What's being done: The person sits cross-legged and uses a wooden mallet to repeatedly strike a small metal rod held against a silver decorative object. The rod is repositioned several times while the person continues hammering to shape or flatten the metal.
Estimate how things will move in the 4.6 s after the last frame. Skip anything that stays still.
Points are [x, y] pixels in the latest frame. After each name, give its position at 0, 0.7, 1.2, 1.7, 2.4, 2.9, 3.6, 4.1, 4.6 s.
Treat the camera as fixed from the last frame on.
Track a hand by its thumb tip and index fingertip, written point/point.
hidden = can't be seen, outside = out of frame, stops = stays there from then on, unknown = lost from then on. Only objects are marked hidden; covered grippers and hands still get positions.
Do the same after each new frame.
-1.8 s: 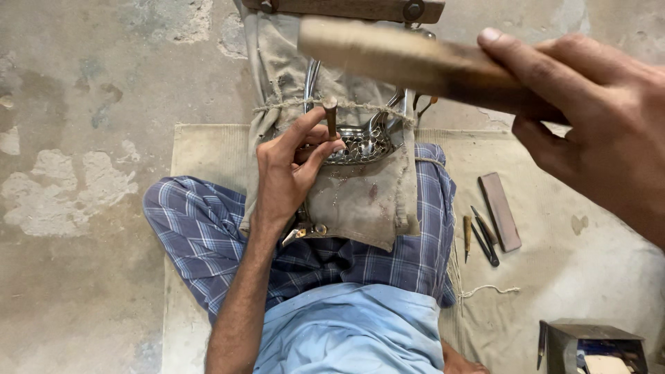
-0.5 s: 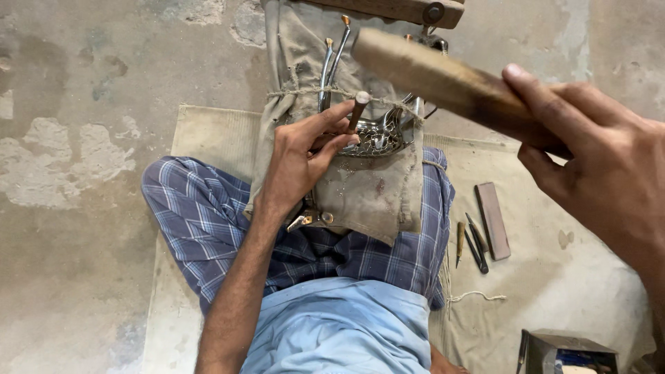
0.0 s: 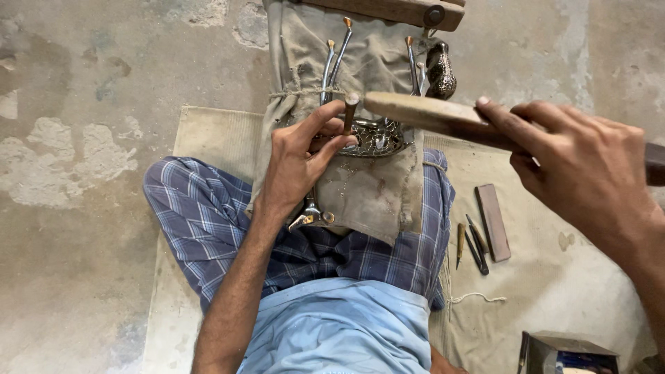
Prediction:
long wooden mallet stick: [504, 132] [494, 111] [496, 116] [496, 125] [500, 133] stops
small metal chisel rod: [349, 115] [348, 116] [351, 114] [353, 118] [357, 118] stops
left hand: [352, 141]/[345, 102] [351, 141]/[343, 104] [350, 143]/[347, 101] [348, 143]/[350, 103] [349, 145]/[355, 105] stops
right hand: [513, 149]/[490, 106] [526, 143]/[500, 79] [520, 146]/[506, 85] [525, 158]/[507, 107] [510, 163]/[515, 103] [517, 161]/[510, 119] [518, 161]/[507, 119] [525, 164]/[510, 118] [519, 161]/[514, 113]

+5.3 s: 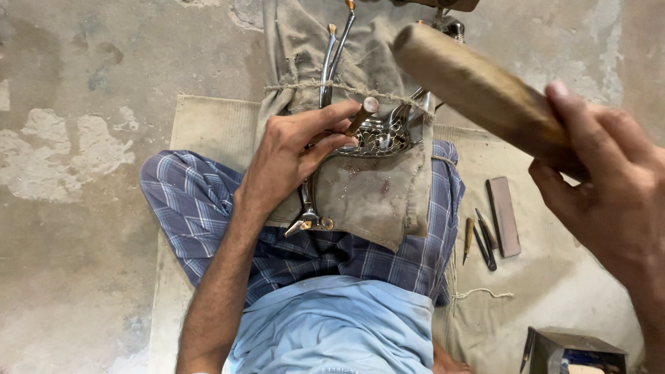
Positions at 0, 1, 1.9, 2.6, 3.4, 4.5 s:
long wooden mallet stick: [535, 125] [543, 121] [509, 127] [522, 124] [498, 137] [502, 138]
right hand: [535, 156]/[557, 84] [535, 150]/[543, 87] [539, 159]/[524, 106] [531, 160]/[539, 92] [528, 160]/[512, 102] [513, 154]/[503, 112]

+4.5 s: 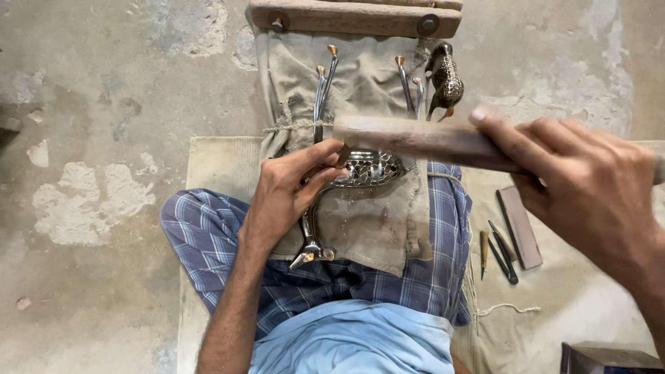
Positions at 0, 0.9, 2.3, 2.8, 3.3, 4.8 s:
right hand: [505, 162]/[483, 123] [506, 166]/[490, 135] [506, 164]/[496, 131] [505, 171]/[500, 138] [504, 165]/[495, 126] [505, 166]/[492, 123]

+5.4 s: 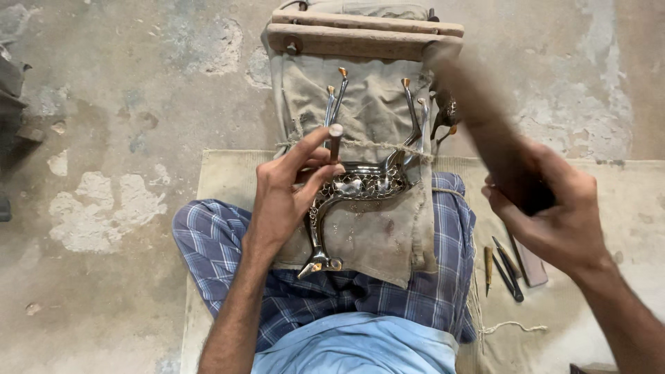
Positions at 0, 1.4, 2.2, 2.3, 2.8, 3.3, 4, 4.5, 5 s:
long wooden mallet stick: [501, 148] [492, 94] [496, 98] [491, 84] [490, 76] [486, 98] [496, 111] [500, 115] [501, 122]
small metal chisel rod: [335, 146] [334, 134] [338, 133] [340, 131] [342, 133] [343, 135] stops
right hand: [490, 194]/[500, 149] [508, 111]/[470, 68] [515, 118]/[485, 73] [505, 124]/[485, 68] [508, 119]/[495, 44] [508, 130]/[484, 67] [518, 137]/[489, 94] [517, 139]/[478, 94] [518, 145]/[483, 100]

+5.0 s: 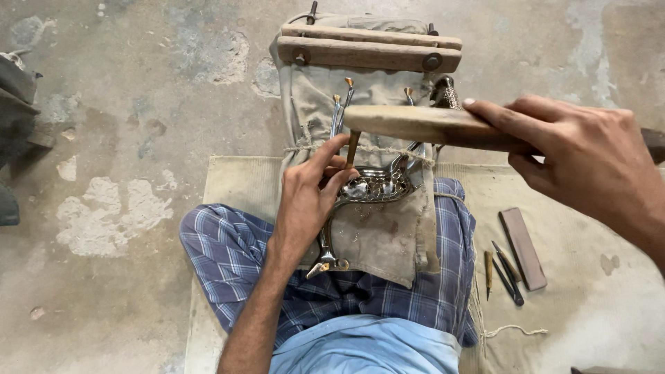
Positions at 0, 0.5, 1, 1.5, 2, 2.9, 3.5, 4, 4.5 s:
long wooden mallet stick: [497, 132] [494, 136] [498, 137] [497, 149] [560, 145] [489, 90] [504, 110] [491, 76] [490, 84]
right hand: [513, 153]/[480, 112] [506, 159]/[473, 117] [510, 157]/[479, 119] [508, 172]/[486, 127] [459, 210]/[469, 174] [506, 124]/[480, 61] [524, 129]/[481, 90] [510, 117]/[494, 49] [511, 120]/[489, 56]

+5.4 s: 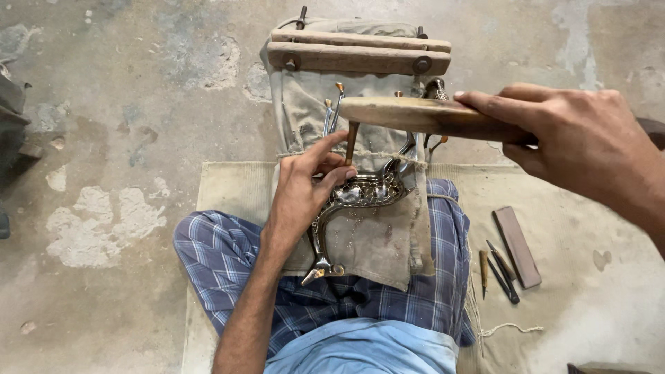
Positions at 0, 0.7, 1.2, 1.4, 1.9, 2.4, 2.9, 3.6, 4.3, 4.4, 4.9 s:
long wooden mallet stick: [494, 122] [496, 140] [485, 161] [562, 173] [487, 163] [516, 167] [515, 170] [516, 171] [515, 167] [516, 163] [515, 161]
small metal chisel rod: [351, 142] [357, 146] [352, 148] [365, 158] [374, 167] stops
left hand: [351, 172]/[346, 133] [349, 173]/[351, 135] [348, 170]/[350, 136] [359, 183]/[362, 148] [363, 188]/[371, 154] stops
right hand: [508, 150]/[475, 107] [508, 163]/[482, 118] [494, 180]/[486, 131] [463, 216]/[477, 192] [479, 211]/[496, 163] [527, 183]/[517, 141] [527, 183]/[519, 141] [529, 184]/[516, 148] [529, 181]/[521, 132] [525, 176]/[514, 136] [524, 172]/[509, 131]

